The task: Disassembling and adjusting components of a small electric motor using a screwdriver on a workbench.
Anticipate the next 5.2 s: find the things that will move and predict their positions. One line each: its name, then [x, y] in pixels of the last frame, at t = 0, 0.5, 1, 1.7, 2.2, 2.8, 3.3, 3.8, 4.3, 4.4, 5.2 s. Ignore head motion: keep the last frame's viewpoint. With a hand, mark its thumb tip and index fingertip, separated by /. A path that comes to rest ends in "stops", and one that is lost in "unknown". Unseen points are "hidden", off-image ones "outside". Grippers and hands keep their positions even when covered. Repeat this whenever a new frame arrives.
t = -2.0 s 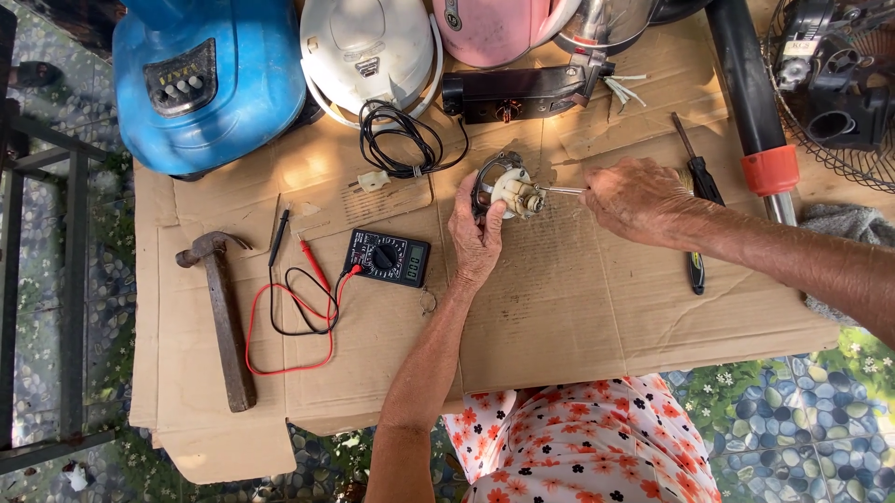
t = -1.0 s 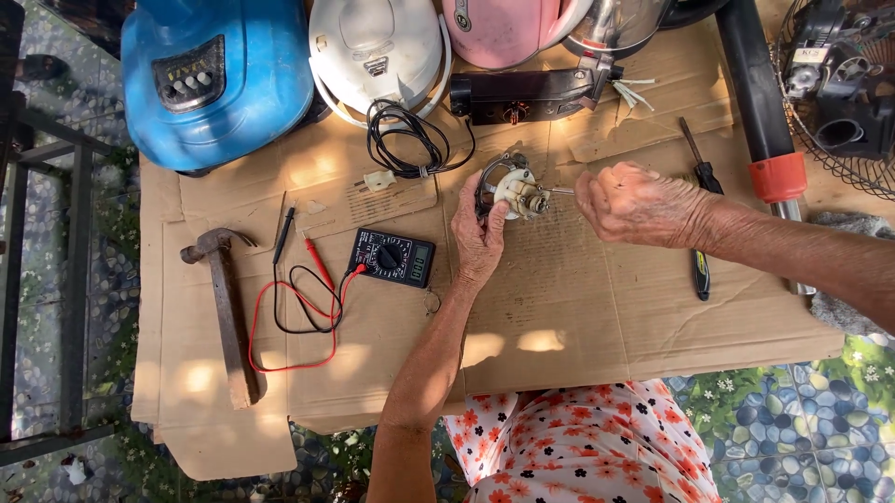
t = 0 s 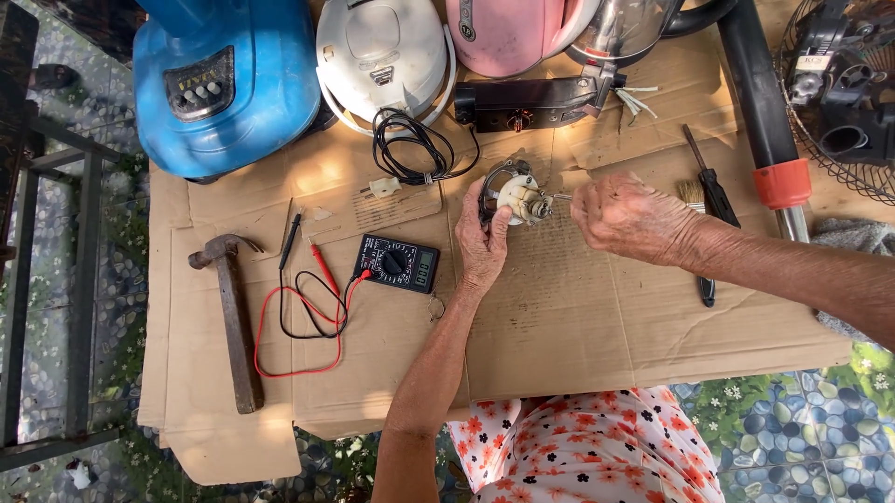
clear-handled tester screwdriver: [568, 197] [579, 199] [571, 197] [572, 206] [574, 219] [574, 221] [570, 216] [573, 211] [566, 211] [564, 213] [562, 204]
right hand: [602, 206]/[602, 201] [592, 208]/[586, 211] [611, 193]/[609, 202] [599, 217]/[590, 212] [587, 238]/[580, 219] [586, 238]/[578, 219] [584, 237]/[578, 221] [590, 225]/[578, 215] [589, 231]/[577, 220] [587, 232]/[575, 220] [595, 225]/[588, 209]

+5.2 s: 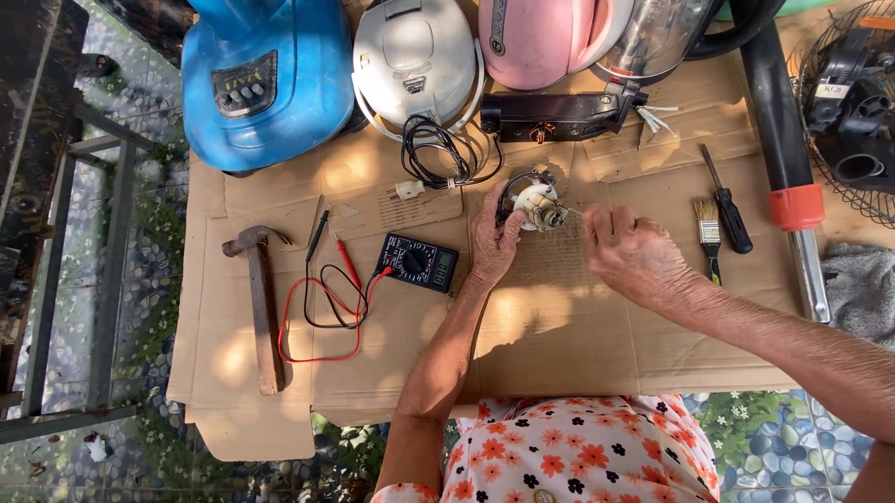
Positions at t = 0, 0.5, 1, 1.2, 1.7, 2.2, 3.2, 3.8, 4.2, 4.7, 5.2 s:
clear-handled tester screwdriver: [578, 212] [591, 220] [578, 207] [573, 208] [586, 216] [579, 203] [587, 244] [585, 246] [592, 241] [582, 230] [578, 226]
right hand: [608, 234]/[603, 218] [606, 224]/[598, 242] [615, 226]/[610, 216] [599, 219]/[600, 217] [605, 234]/[584, 217] [621, 232]/[594, 201] [599, 256]/[584, 258] [596, 255]/[581, 260] [608, 250]/[597, 258] [618, 254]/[613, 244] [608, 230]/[608, 240]

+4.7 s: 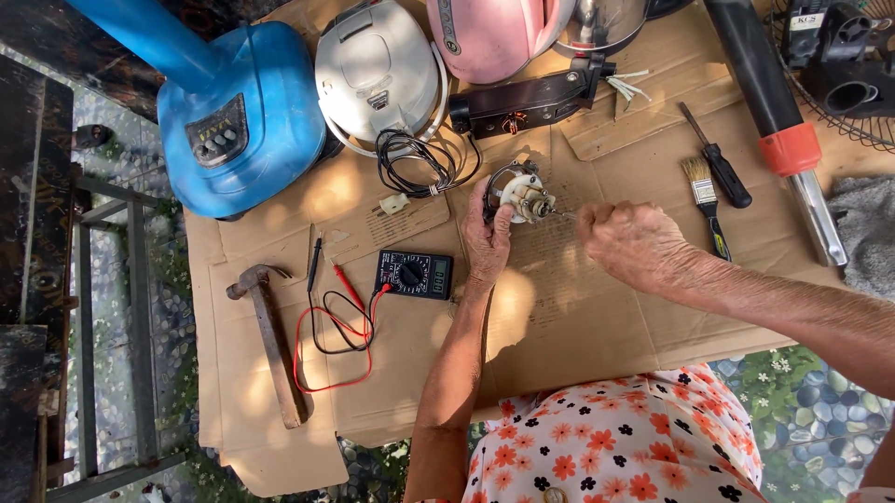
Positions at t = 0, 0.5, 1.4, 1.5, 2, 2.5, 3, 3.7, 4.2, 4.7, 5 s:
clear-handled tester screwdriver: [572, 214] [564, 211] [576, 213] [573, 215] [573, 219] [574, 216] [576, 201] [560, 188] [575, 206] [576, 198] [571, 195]
right hand: [612, 232]/[606, 222] [594, 211]/[597, 220] [583, 223]/[573, 220] [581, 224]/[571, 226] [581, 225]/[570, 232] [579, 223]/[569, 236] [599, 218]/[605, 226] [601, 198]/[605, 200] [587, 218]/[572, 221] [587, 208]/[580, 219] [610, 213]/[603, 209]

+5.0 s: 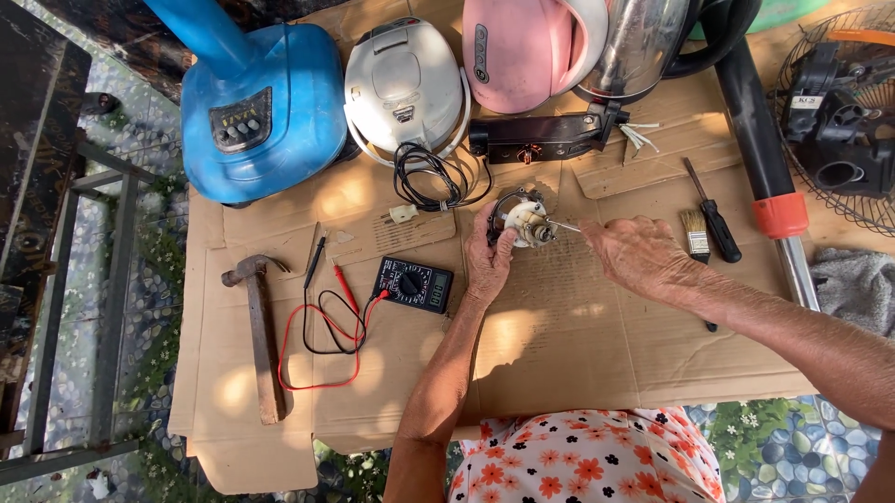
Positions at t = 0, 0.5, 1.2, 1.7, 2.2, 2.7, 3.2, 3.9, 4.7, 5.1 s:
small electric motor with white plastic gearbox: [523, 219] [523, 219] [523, 221] [520, 219] [523, 216] [519, 214] [495, 206] [507, 178] [484, 205] [488, 205]
clear-handled tester screwdriver: [575, 228] [574, 225] [442, 442] [368, 444] [466, 391] [610, 234] [553, 167] [596, 165] [624, 223] [619, 221]
left hand: [507, 224]/[493, 199] [508, 227]/[492, 203] [508, 228]/[494, 202] [507, 227]/[494, 199] [509, 226]/[498, 197] [506, 219]/[491, 196] [481, 217]/[464, 202] [489, 183]/[471, 159] [463, 201]/[450, 165] [466, 201]/[457, 165]
right hand: [610, 250]/[604, 246] [611, 253]/[597, 234] [450, 451]/[437, 451] [372, 454]/[355, 444] [475, 400]/[453, 382] [613, 252]/[613, 241] [557, 174]/[552, 162] [628, 191]/[634, 150] [653, 231]/[699, 208] [643, 227]/[687, 207]

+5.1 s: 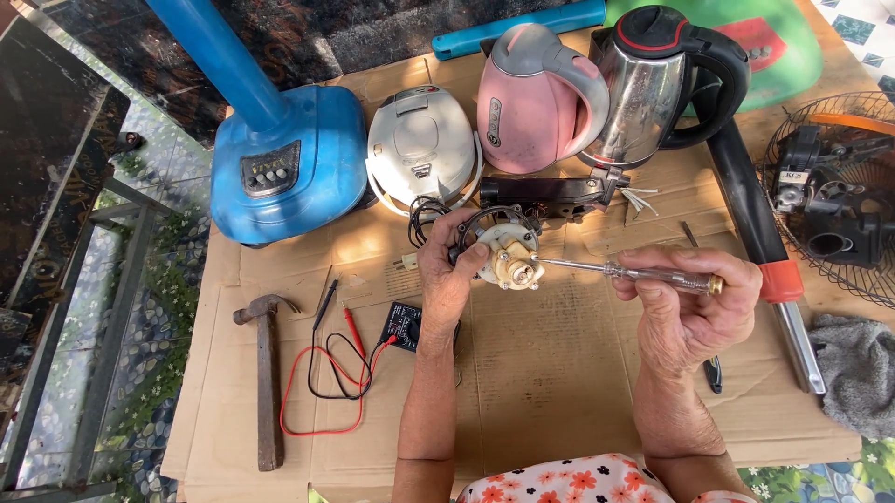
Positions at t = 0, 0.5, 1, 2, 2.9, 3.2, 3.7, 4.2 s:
small electric motor with white plastic gearbox: [503, 251] [495, 245] [503, 246] [502, 255] [501, 251] [499, 246] [473, 234] [468, 237]
clear-handled tester screwdriver: [629, 272] [607, 270] [581, 278] [628, 241] [622, 263] [612, 276] [594, 264] [585, 271]
left hand: [483, 247]/[476, 214] [478, 236]/[469, 207] [490, 233]/[484, 212] [479, 241]/[486, 217] [481, 241]/[481, 213] [483, 238]/[474, 206] [466, 240]/[440, 215] [465, 254]/[430, 225]
right hand: [653, 279]/[692, 262] [602, 271]/[637, 265] [575, 285]/[584, 290] [657, 237]/[678, 221] [641, 265]/[670, 254] [606, 279]/[645, 276] [589, 269]/[593, 264] [600, 272]/[586, 267]

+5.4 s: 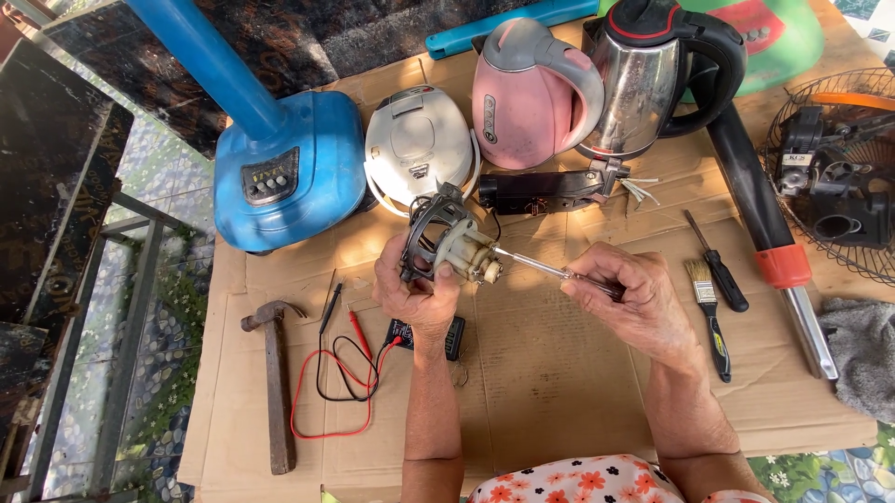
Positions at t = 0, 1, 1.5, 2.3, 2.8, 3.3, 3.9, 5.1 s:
small electric motor with white plastic gearbox: [453, 243] [469, 234] [474, 231] [491, 237] [502, 243] [498, 230] [500, 225] [508, 230]
clear-handled tester screwdriver: [565, 274] [577, 264] [572, 262] [575, 261] [579, 260] [616, 231] [606, 276] [601, 265]
left hand: [452, 261]/[408, 235] [465, 243]/[426, 219] [468, 238]/[436, 212] [484, 235]/[466, 209] [491, 238]/[483, 211] [485, 233]/[470, 208] [491, 233]/[462, 205] [498, 238]/[475, 208]
right hand: [564, 282]/[569, 286] [577, 273]/[593, 272] [594, 273]/[606, 287] [596, 281]/[599, 270] [602, 281]/[613, 272] [615, 226]/[661, 229] [614, 263]/[613, 310] [613, 267]/[618, 296]

